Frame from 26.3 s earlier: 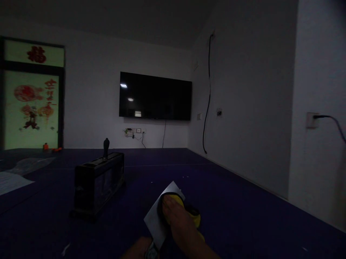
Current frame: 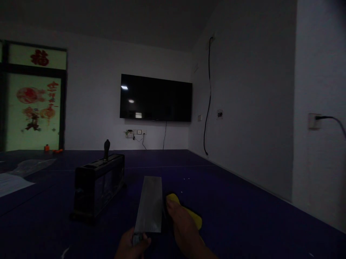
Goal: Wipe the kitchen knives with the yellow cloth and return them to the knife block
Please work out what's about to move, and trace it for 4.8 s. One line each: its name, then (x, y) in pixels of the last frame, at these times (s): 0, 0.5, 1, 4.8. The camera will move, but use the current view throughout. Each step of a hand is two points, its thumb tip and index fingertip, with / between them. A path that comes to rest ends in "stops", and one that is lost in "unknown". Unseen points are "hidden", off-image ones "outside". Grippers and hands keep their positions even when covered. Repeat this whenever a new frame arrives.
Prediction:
yellow cloth with black edging: (184, 212) (181, 218) (180, 223) (185, 217)
right hand: (178, 221)/(164, 206) (167, 228)/(155, 220) (161, 237)/(152, 233) (170, 221)/(160, 217)

